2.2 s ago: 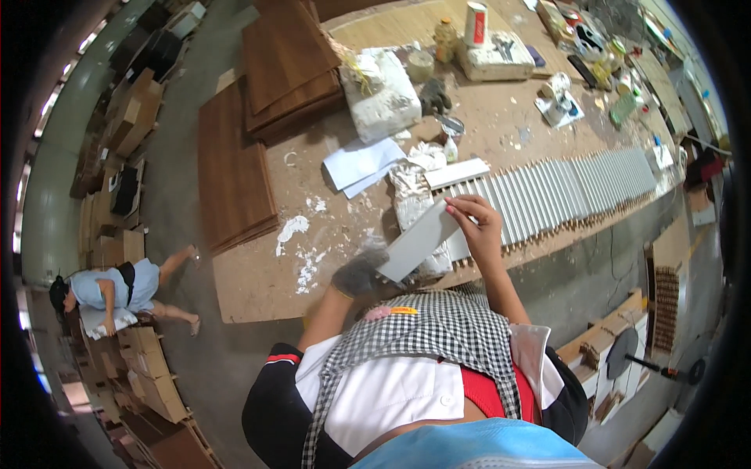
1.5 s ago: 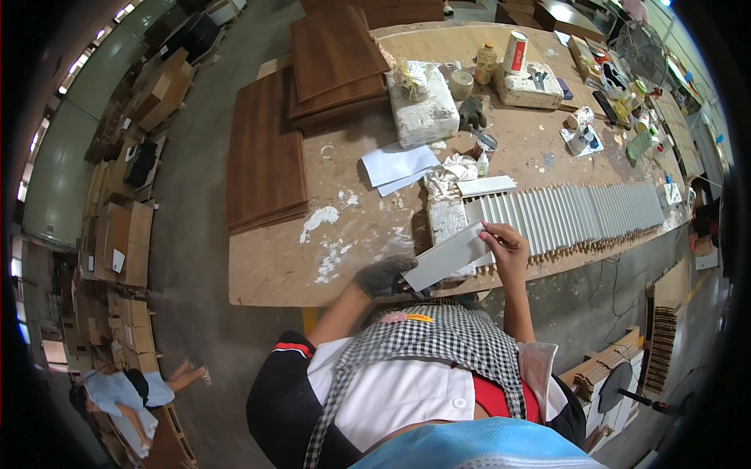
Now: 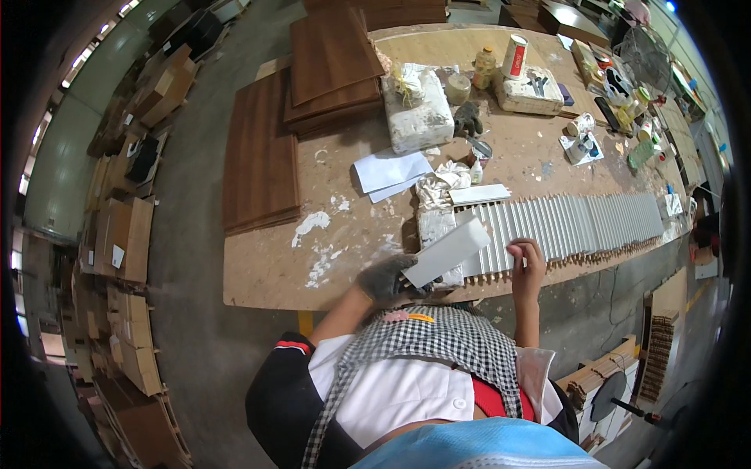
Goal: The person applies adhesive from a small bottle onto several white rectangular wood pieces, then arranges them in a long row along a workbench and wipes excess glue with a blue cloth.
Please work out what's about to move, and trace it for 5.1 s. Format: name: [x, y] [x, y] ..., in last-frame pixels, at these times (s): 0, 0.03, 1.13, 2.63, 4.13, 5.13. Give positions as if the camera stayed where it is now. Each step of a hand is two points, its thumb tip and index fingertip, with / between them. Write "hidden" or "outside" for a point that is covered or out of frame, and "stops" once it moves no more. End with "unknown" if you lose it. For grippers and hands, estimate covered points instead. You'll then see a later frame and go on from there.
white rectangular wood piece: [447, 252] [448, 253] [439, 253] [426, 245] [431, 242] [483, 244]
white rectangular wood piece: [479, 193] [479, 193] [479, 193] [448, 193] [437, 233] [489, 240]
left hand: [412, 264]/[425, 261] [414, 267]/[425, 260] [416, 260]/[425, 258] [401, 259]/[403, 259] [411, 249]/[413, 237] [465, 203]/[472, 190]
right hand: [509, 251]/[512, 248] [505, 253]/[509, 246] [511, 224]/[516, 229] [456, 205]/[457, 199] [464, 238]/[466, 218] [488, 271]/[498, 267]

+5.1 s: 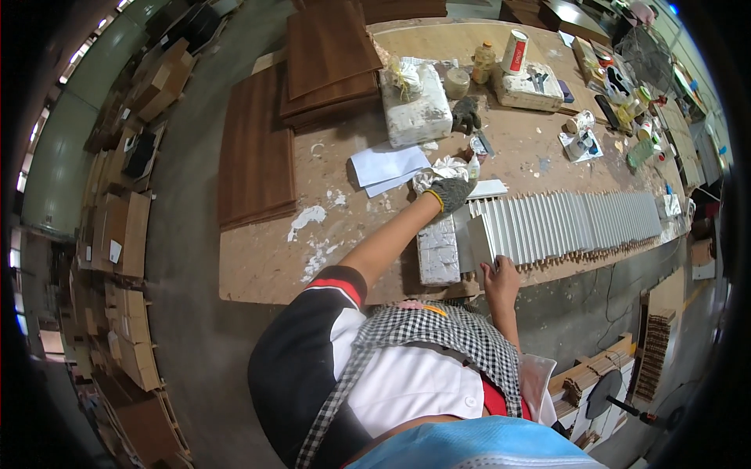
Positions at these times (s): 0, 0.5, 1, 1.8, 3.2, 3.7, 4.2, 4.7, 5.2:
white rectangular wood piece: [481, 239] [474, 236] [472, 226] [494, 241] hidden hidden hidden hidden hidden
white rectangular wood piece: [487, 236] [479, 233] [478, 225] [502, 239] hidden hidden hidden hidden hidden
white rectangular wood piece: [483, 189] [481, 185] [463, 170] [468, 242] [462, 244] [465, 244] [456, 246] stops
left hand: [462, 198]/[470, 184] [461, 193]/[475, 168] [441, 182]/[444, 171] [463, 205]/[455, 194] [447, 211]/[449, 203] [468, 217]/[469, 193] [462, 212]/[469, 195] [487, 162]/[490, 157] [430, 180]/[432, 176]
right hand: [485, 266]/[496, 263] [476, 260]/[488, 257] [468, 249]/[484, 236] [494, 258]/[508, 269] [460, 280]/[476, 263] [463, 274]/[482, 269] [470, 276]/[491, 272] [518, 279]/[521, 280] [490, 190]/[491, 187]

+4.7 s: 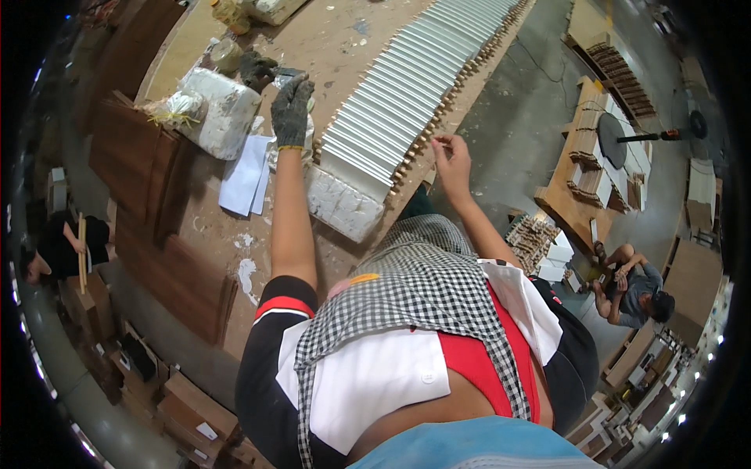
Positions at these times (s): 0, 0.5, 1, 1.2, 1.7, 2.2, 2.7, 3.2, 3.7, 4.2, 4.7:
small glue bottle: [303, 101] [303, 101] [303, 101] [303, 101] [293, 96] [267, 124] [246, 150] stops
thin metal scraper blade: [289, 72] [289, 72] [289, 72] [289, 72] [289, 72] [289, 72] [289, 72] [289, 72] [289, 72] [289, 72] [321, 99]
left hand: [305, 88]/[305, 81] [280, 154]/[280, 148] [289, 157]/[289, 151] [292, 120]/[277, 118] [298, 96]/[284, 98] [253, 143]/[240, 145] [255, 151]/[241, 154] [334, 85]/[316, 71] [365, 82]/[358, 75] [286, 100]/[289, 98] [318, 136]/[310, 126]
right hand: [432, 144]/[436, 141] [336, 101]/[334, 99] [349, 79]/[357, 76] [452, 86]/[451, 86] [511, 142]/[498, 129] [482, 127]/[467, 117] [474, 127]/[460, 119] [456, 110]/[470, 94] [434, 110]/[455, 98] [387, 79]/[386, 65] [324, 96]/[321, 94]

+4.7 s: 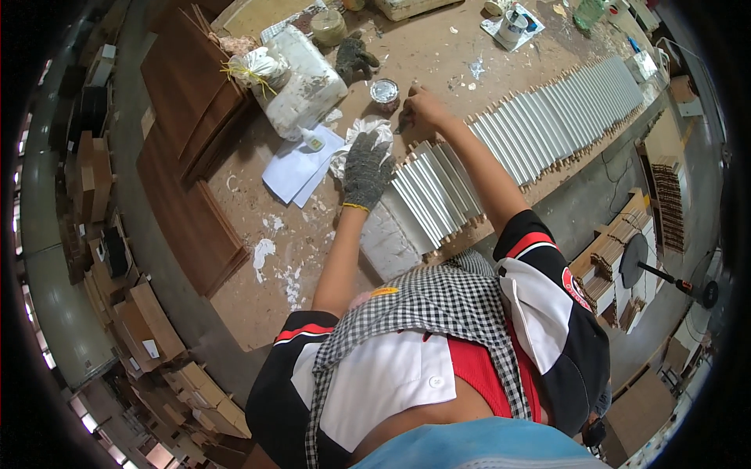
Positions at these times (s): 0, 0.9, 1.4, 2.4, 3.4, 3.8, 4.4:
thin metal scraper blade: [405, 117] [382, 70] [378, 85] stops
long row of white wood pieces: [523, 131] [523, 131] [527, 130] [542, 122] [545, 127] stops
left hand: [388, 160]/[385, 145] [387, 154]/[387, 144] [497, 103]/[493, 76] [549, 79]/[540, 71] [546, 87]/[541, 77] [554, 94]/[542, 83] [531, 108]/[530, 94]
right hand: [409, 114]/[407, 110] [379, 89]/[382, 78] [555, 156]/[574, 158] [592, 141]/[601, 145] [601, 156]/[605, 154] [584, 155]/[590, 154] [565, 159]/[576, 160]

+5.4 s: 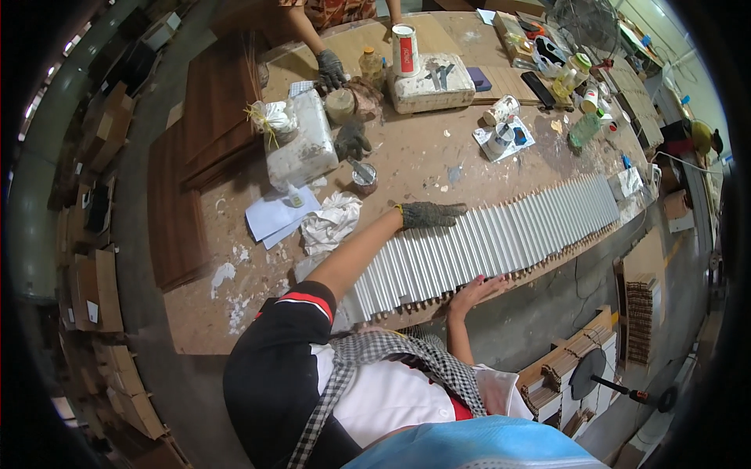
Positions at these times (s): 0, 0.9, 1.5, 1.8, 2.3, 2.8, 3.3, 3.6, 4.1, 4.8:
long row of white wood pieces: [488, 243] [479, 244] [471, 244] [465, 250] [458, 248] [468, 246] [464, 244] [464, 243] [488, 242] [509, 244]
left hand: [453, 220]/[463, 210] [394, 232]/[409, 224] [385, 218]/[402, 209] [383, 231]/[398, 226] [354, 231]/[365, 226] [367, 217]/[378, 211] [426, 214]/[440, 209] [443, 204]/[439, 221] [485, 202]/[482, 204] [527, 191]/[517, 193]
right hand: [483, 278]/[506, 276] [442, 288]/[467, 283] [429, 301]/[455, 296] [389, 314]/[400, 311] [371, 322]/[376, 320] [376, 319]/[384, 322] [453, 283]/[477, 285] [471, 286]/[492, 287] unknown

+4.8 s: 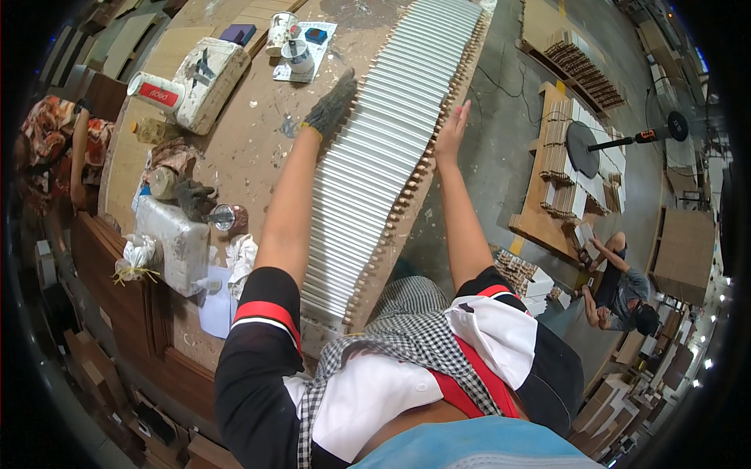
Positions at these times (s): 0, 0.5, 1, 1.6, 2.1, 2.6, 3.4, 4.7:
long row of white wood pieces: [385, 134] [385, 122] [397, 115] [376, 145] [344, 199] [336, 204] [336, 195] [336, 195]
left hand: [351, 84]/[350, 90] [371, 80]/[361, 66] [374, 56]/[376, 56] [279, 210]/[286, 192] [258, 263]/[260, 247] [265, 247]/[267, 231] [301, 239]/[289, 208] [290, 236]/[288, 216]
right hand: [454, 108]/[463, 100] [456, 92]/[460, 85] [455, 75]/[456, 71] [463, 195]/[453, 191] [345, 329]/[345, 325] [340, 321]/[340, 316] [383, 248]/[383, 243] [379, 258]/[377, 256]

